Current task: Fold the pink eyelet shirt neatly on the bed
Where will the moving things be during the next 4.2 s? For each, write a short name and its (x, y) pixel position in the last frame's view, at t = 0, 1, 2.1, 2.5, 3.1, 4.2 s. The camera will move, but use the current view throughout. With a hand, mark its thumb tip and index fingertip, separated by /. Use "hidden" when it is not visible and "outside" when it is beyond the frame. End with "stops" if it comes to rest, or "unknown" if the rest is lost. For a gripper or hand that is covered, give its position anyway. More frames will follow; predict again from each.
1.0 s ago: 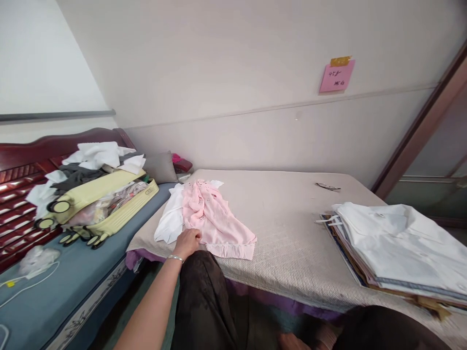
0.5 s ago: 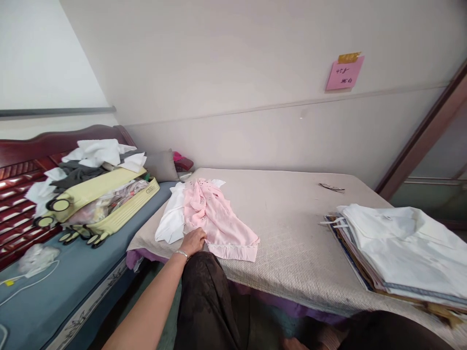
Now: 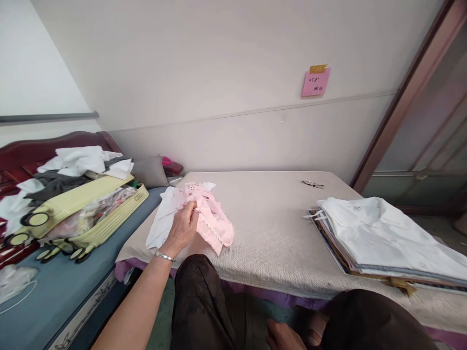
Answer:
pink eyelet shirt: (209, 216) (208, 222) (239, 193) (287, 242) (265, 137) (258, 203)
left hand: (197, 211)/(200, 208) (168, 174)/(165, 177) unknown
right hand: (275, 338)/(268, 335) (262, 241)/(257, 240) outside/(466, 97) (380, 118)/(385, 134) (370, 65)/(360, 83) (282, 239)/(284, 241)

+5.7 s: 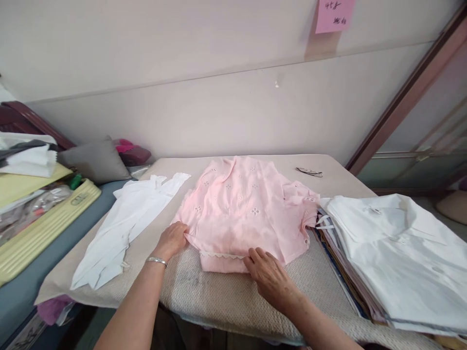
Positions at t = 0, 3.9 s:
pink eyelet shirt: (241, 211) (237, 220)
right hand: (264, 271)/(250, 266) (254, 249)/(264, 257)

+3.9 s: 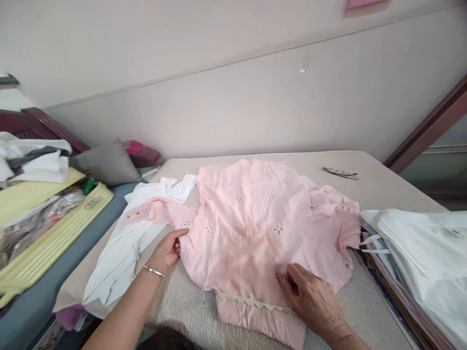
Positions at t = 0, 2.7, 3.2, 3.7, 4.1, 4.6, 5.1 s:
pink eyelet shirt: (255, 233) (253, 233) (246, 226) (243, 224) (237, 223) (232, 218) (243, 221)

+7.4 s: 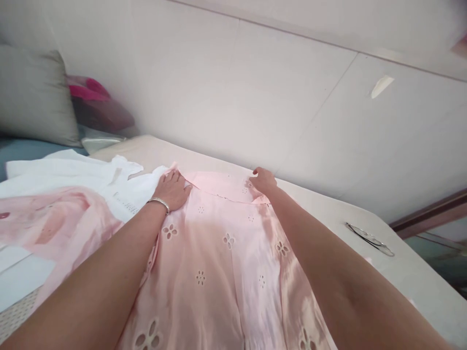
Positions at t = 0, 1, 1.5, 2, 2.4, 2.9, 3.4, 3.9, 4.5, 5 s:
pink eyelet shirt: (226, 272) (229, 275) (229, 279) (227, 282) (227, 283) (231, 288) (243, 316) (252, 345) (239, 337) outside
right hand: (254, 180)/(253, 175) (286, 188)/(291, 192) (290, 191)/(288, 188) (281, 182)/(284, 181) (266, 202)/(268, 194) (293, 242)/(294, 225) (294, 329)/(295, 277) (290, 331)/(293, 280) (287, 323)/(292, 279) (298, 347)/(297, 297)

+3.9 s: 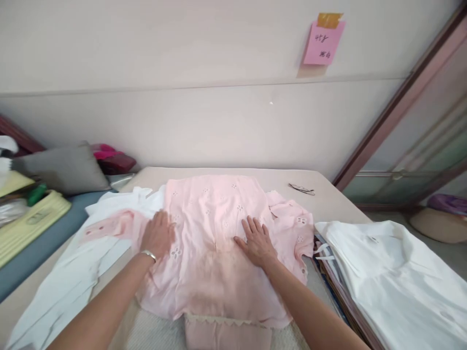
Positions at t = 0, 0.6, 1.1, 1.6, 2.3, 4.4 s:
pink eyelet shirt: (223, 248) (217, 247) (215, 252) (219, 251) (216, 258) (231, 214)
left hand: (171, 226)/(169, 215) (131, 256)/(128, 259) (131, 292)/(127, 279) (183, 324)/(191, 320) (153, 317)/(156, 308) unknown
right hand: (235, 237)/(243, 221) (237, 236)/(244, 221) (238, 240)/(243, 226) (270, 338)/(254, 332) (273, 317)/(264, 323) (171, 210)/(169, 203)

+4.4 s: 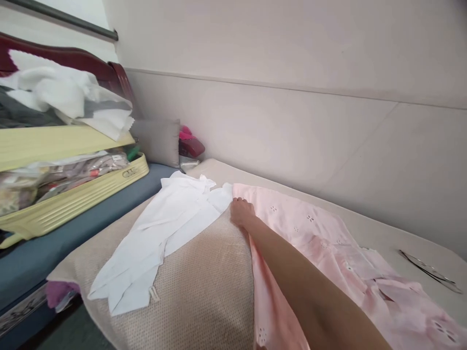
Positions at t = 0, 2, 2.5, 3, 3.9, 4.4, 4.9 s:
pink eyelet shirt: (321, 258) (312, 266) (310, 269) (320, 304) (351, 328) (351, 328) (354, 333)
right hand: (235, 214)/(234, 204) (273, 198)/(272, 190) (258, 197)/(258, 195) (272, 234)/(270, 223) outside outside outside

